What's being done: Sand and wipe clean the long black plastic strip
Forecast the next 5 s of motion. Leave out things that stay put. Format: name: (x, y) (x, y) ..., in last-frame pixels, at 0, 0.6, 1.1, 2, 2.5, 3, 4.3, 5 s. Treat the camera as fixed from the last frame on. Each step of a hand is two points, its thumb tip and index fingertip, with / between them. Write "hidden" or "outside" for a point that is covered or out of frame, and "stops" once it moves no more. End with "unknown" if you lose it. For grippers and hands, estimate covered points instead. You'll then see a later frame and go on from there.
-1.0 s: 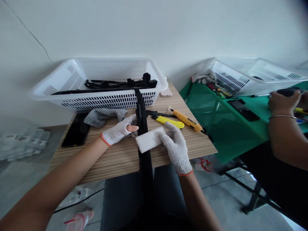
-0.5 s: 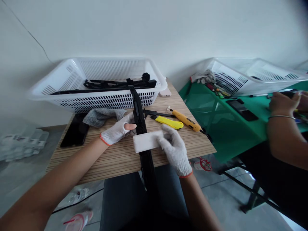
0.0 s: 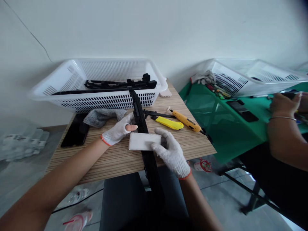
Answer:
long black plastic strip: (148, 155) (148, 153) (149, 153) (152, 154) (151, 155) (148, 147) (134, 131) (134, 131)
white sanding sponge block: (145, 142) (151, 137) (160, 133) (148, 141) (146, 143) (156, 132) (155, 136) (149, 135)
right hand: (154, 139)/(158, 129) (159, 133)/(164, 127) (166, 136)/(162, 130) (158, 134)/(162, 128) (157, 134)/(158, 125) (159, 140)/(160, 129) (153, 152)/(157, 132) (146, 149)/(147, 130)

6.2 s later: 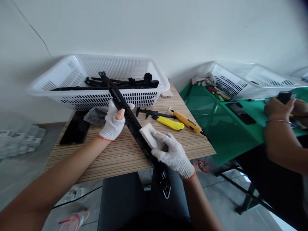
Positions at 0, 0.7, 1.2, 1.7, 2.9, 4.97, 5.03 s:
white sanding sponge block: (152, 137) (148, 140) (148, 137) (148, 132) (148, 131) (154, 142) (154, 140)
left hand: (124, 107)/(123, 102) (122, 108)/(120, 105) (137, 116)/(133, 116) (136, 116)/(132, 119) (136, 115)/(136, 117) (138, 118)/(133, 123) (138, 119)/(133, 123)
right hand: (149, 151)/(150, 132) (142, 159)/(148, 134) (140, 155)/(147, 129) (144, 151)/(147, 129) (143, 149)/(144, 131) (157, 146)/(153, 135) (155, 143)/(151, 134)

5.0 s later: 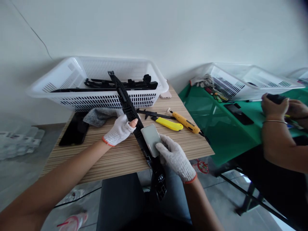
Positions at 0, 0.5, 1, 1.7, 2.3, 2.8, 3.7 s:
long black plastic strip: (139, 133) (138, 133) (137, 133) (136, 129) (131, 120) (129, 116) (131, 119)
white sanding sponge block: (153, 141) (153, 142) (148, 132) (160, 149) (158, 147) (154, 144) (149, 146)
left hand: (137, 120)/(132, 124) (136, 119)/(132, 123) (137, 118)/(132, 124) (134, 114)/(126, 121) (126, 107)/(125, 114) (134, 115)/(134, 123) (136, 119)/(133, 124)
right hand: (154, 144)/(150, 135) (155, 145)/(150, 137) (148, 135)/(144, 131) (164, 148)/(163, 143) (155, 145)/(154, 132) (150, 141)/(154, 123) (149, 139)/(150, 124)

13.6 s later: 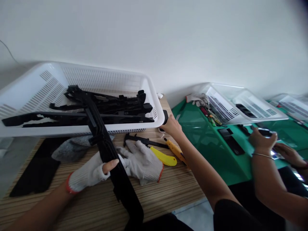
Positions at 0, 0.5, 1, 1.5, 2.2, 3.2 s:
smartphone in a pale pink case: (165, 119) (165, 117) (173, 119) (170, 119) (169, 119) (167, 118)
right hand: (155, 125)/(164, 116) (157, 126)/(166, 115) (172, 118)/(175, 119) (171, 119)/(174, 118) (168, 119)/(173, 117) (164, 122)/(171, 111)

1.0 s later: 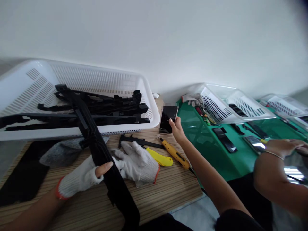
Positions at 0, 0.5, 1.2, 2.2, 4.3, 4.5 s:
smartphone in a pale pink case: (168, 120) (166, 120) (165, 119) (162, 119) (155, 126) (155, 126)
right hand: (167, 118)/(171, 119) (167, 119)/(170, 118) (164, 120)/(169, 118) (160, 123)/(167, 112) (145, 90)/(147, 88) (156, 98)/(158, 97)

